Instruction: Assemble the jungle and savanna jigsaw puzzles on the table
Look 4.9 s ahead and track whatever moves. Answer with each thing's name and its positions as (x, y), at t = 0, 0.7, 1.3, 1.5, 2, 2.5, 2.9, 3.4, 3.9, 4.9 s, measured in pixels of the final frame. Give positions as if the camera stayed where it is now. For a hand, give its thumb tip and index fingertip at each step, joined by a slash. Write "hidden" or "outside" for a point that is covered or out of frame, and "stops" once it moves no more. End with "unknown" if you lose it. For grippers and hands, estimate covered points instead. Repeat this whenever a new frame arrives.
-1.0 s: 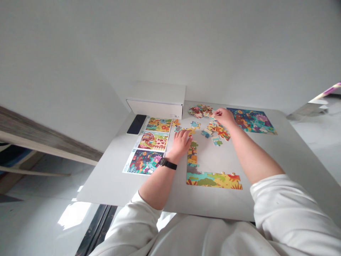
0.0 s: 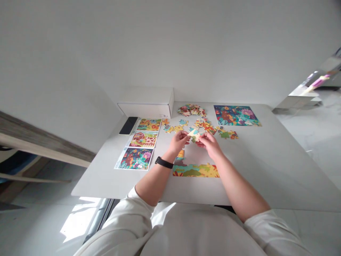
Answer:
green and cream puzzle piece: (194, 135) (190, 141) (188, 141) (187, 141) (187, 143) (187, 142) stops
left hand: (193, 136)/(187, 135) (189, 137)/(187, 137) (180, 140)/(182, 136) (180, 143)/(184, 139) (180, 143)/(185, 140) (184, 143)/(186, 140) (184, 143)/(186, 140) (184, 143)/(186, 140) (184, 143)/(185, 140) (177, 139)/(182, 134)
right hand: (198, 137)/(201, 137) (196, 145)/(193, 143) (193, 144)/(190, 141) (193, 144)/(190, 142) (192, 144)/(188, 143) (192, 145)/(188, 143) (209, 127)/(206, 124) (209, 142)/(206, 141) (206, 143)/(202, 140) (205, 143)/(202, 139)

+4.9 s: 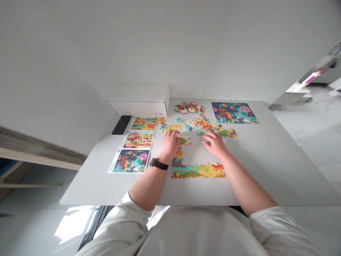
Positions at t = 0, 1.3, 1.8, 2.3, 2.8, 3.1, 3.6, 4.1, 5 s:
teal, cream and red puzzle piece: (200, 119) (200, 119) (201, 117) (202, 114) (208, 115) (219, 125) (199, 137) (197, 138) (197, 139)
left hand: (175, 139)/(180, 134) (185, 145)/(190, 146) (184, 145)/(190, 146) (183, 143)/(189, 144) (185, 143)/(190, 144) (188, 143)/(191, 142) (194, 140)/(190, 142) (192, 139)/(188, 143) (189, 140)/(188, 141)
right hand: (203, 142)/(200, 138) (211, 133)/(207, 130) (197, 127)/(195, 123) (201, 118)/(204, 113) (210, 117)/(212, 116) (219, 128)/(221, 127) (199, 141)/(200, 141) (199, 141)/(199, 140) (201, 145)/(195, 140)

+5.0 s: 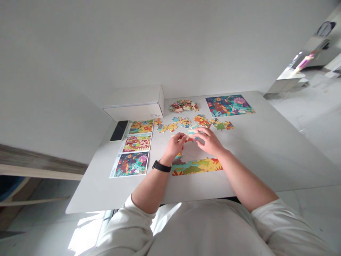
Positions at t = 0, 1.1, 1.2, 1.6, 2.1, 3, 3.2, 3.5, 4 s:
left hand: (186, 137)/(185, 139) (187, 145)/(189, 139) (187, 145)/(189, 139) (187, 145)/(189, 139) (187, 145)/(189, 139) (189, 151)/(189, 138) (186, 163)/(188, 140) (181, 167)/(187, 142) (182, 160)/(184, 140)
right hand: (198, 140)/(192, 137) (197, 141)/(192, 138) (197, 141)/(192, 139) (199, 137)/(194, 134) (202, 135)/(196, 133) (212, 142)/(207, 136) (217, 160)/(210, 153) (216, 168)/(209, 161) (213, 163)/(207, 157)

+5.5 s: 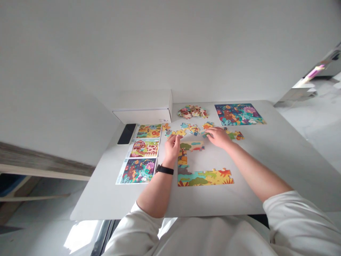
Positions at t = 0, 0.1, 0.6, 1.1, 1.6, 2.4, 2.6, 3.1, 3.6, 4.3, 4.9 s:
blue elephant puzzle piece: (194, 132) (194, 132) (194, 132) (194, 132) (196, 131) (215, 142) (211, 143) (204, 143) (208, 142) (205, 143) (205, 144)
left hand: (178, 135)/(182, 139) (174, 134)/(180, 137) (172, 133)/(177, 135) (172, 133)/(177, 135) (175, 134)/(179, 135) (198, 142)/(195, 138) (207, 145)/(204, 138) (203, 139)/(200, 140) (192, 136)/(194, 135) (200, 150)/(201, 145) (203, 152)/(203, 145)
right hand: (208, 134)/(204, 133) (212, 130)/(207, 127) (203, 130)/(196, 127) (195, 134)/(197, 130) (199, 133)/(199, 130) (218, 138)/(218, 136) (213, 141)/(212, 139) (208, 149)/(205, 139) (211, 145)/(209, 138) (211, 147)/(208, 144) (211, 147)/(208, 145)

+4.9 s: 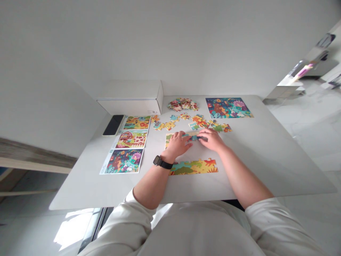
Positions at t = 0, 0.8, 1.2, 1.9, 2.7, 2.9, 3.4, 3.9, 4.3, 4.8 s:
left hand: (191, 144)/(191, 138) (192, 145)/(192, 137) (192, 147)/(191, 138) (182, 150)/(182, 136) (173, 158)/(179, 140) (177, 152)/(178, 138) (183, 146)/(183, 138) stops
right hand: (199, 139)/(196, 137) (209, 136)/(199, 134) (207, 139)/(196, 138) (203, 154)/(200, 151) (198, 172)/(192, 163) (197, 165)/(193, 158) (205, 136)/(202, 135) (199, 138)/(195, 139) (199, 139)/(195, 139) (203, 133)/(199, 132)

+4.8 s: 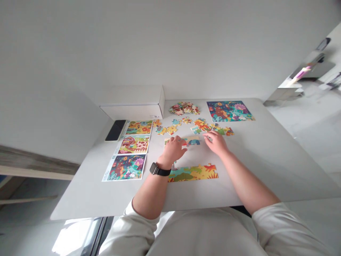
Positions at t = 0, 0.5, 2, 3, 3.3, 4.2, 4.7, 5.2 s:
green and blue puzzle piece: (196, 130) (196, 130) (196, 130) (201, 128) (204, 134) (195, 136) (196, 139) (207, 141)
orange and yellow puzzle piece: (200, 123) (199, 122) (182, 122) stops
left hand: (186, 149)/(186, 144) (186, 149)/(186, 144) (186, 149)/(186, 143) (186, 149)/(186, 143) (191, 142)/(190, 139) (192, 137)/(188, 141) (193, 139)/(191, 143) (195, 148)/(197, 144)
right hand: (206, 137)/(201, 136) (199, 128)/(197, 125) (212, 130)/(210, 126) (200, 129)/(199, 127) (206, 133)/(206, 128) (198, 143)/(196, 137) (200, 144)/(196, 137) (208, 144)/(202, 139)

